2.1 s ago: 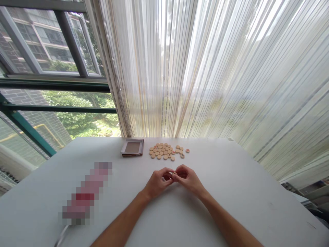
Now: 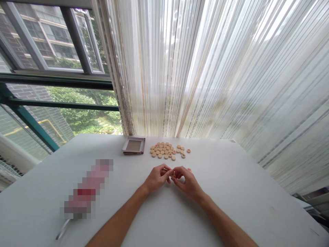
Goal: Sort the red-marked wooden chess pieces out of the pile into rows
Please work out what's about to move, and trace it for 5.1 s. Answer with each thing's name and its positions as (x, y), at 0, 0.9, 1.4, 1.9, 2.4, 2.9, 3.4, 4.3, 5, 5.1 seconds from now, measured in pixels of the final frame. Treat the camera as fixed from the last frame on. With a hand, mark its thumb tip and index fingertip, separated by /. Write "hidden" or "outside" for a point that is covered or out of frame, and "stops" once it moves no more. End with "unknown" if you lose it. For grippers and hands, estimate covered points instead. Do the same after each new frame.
round wooden chess piece with dark mark: (173, 174) (175, 172) (180, 169) (189, 160) (177, 169) (172, 173) (173, 175) (173, 171) (173, 175) (173, 175)
left hand: (174, 173)/(173, 173) (175, 177)/(175, 172) (172, 170)/(172, 170) (171, 171)/(172, 170) (171, 170)/(173, 169) (173, 171)/(173, 172) (173, 171)/(174, 172) (174, 175)/(174, 170) (176, 180)/(176, 176) (175, 179)/(175, 174)
right hand: (174, 178)/(173, 174) (177, 171)/(176, 171) (181, 170)/(181, 166) (192, 160)/(189, 158) (180, 170)/(176, 165) (176, 174)/(173, 171) (174, 175)/(172, 172) (176, 172)/(174, 170) (175, 173)/(176, 176) (177, 172)/(176, 175)

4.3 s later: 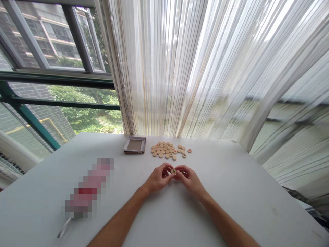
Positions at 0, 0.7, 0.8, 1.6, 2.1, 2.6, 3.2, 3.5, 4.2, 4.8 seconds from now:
round wooden chess piece with dark mark: (174, 171) (174, 175) (174, 175) (175, 171) (174, 172) (174, 173) (192, 166) (194, 172) (187, 179) (186, 178)
right hand: (177, 171)/(175, 170) (177, 173)/(177, 176) (178, 172)/(177, 175) (176, 175)/(175, 170) (177, 175)/(175, 171) (175, 177)/(173, 173) (194, 162)/(194, 161) (194, 172)/(194, 172) (187, 176)/(193, 179) (190, 172)/(198, 176)

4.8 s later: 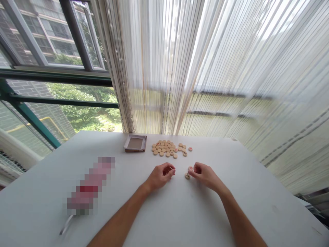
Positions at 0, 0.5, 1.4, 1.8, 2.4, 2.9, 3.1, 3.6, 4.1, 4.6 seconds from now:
round wooden chess piece with red mark: (175, 156) (175, 156) (175, 157) (179, 162) (180, 160) (174, 168) (174, 167) (173, 168) (175, 169) (172, 166)
left hand: (175, 170)/(175, 170) (174, 170)/(175, 171) (168, 164)/(169, 166) (170, 165)/(170, 166) (170, 166)/(171, 167) (175, 171)/(175, 165) (174, 170)/(174, 165) (175, 172)/(174, 167) (175, 172)/(174, 167) (173, 170)/(172, 164)
right hand: (190, 171)/(198, 174) (192, 165)/(197, 170) (174, 162)/(173, 159) (183, 162)/(180, 161) (183, 160)/(181, 159) (176, 165)/(176, 166) (177, 164)/(176, 166) (175, 167)/(175, 167) (176, 166)/(175, 169) (176, 167)/(174, 164)

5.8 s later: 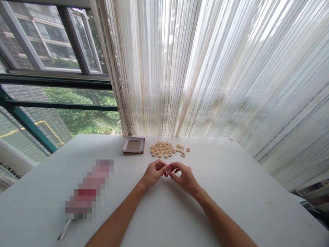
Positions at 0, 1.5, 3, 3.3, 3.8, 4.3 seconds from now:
right hand: (169, 172)/(168, 168) (173, 166)/(171, 165) (174, 167)/(172, 167) (174, 169)/(172, 165) stops

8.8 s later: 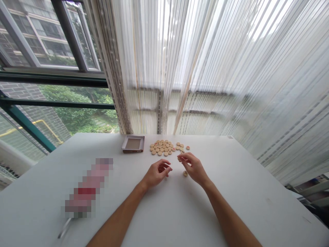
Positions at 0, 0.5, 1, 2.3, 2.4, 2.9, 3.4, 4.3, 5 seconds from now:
round wooden chess piece with red mark: (180, 158) (185, 155) (184, 159) (180, 169) (180, 171) (179, 174) stops
left hand: (172, 169)/(170, 165) (171, 168)/(170, 166) (171, 169)/(170, 166) (172, 169)/(171, 166) (172, 169)/(171, 166) (172, 169)/(171, 167) (172, 169)/(171, 167) (168, 165)/(167, 154) (170, 169)/(173, 167)
right hand: (182, 159)/(178, 158) (185, 158)/(183, 154) (185, 160)/(183, 159) (183, 172)/(179, 170) (182, 173)/(178, 171) (180, 174)/(178, 172) (181, 174)/(179, 173) (184, 165)/(179, 163) (182, 164)/(178, 162)

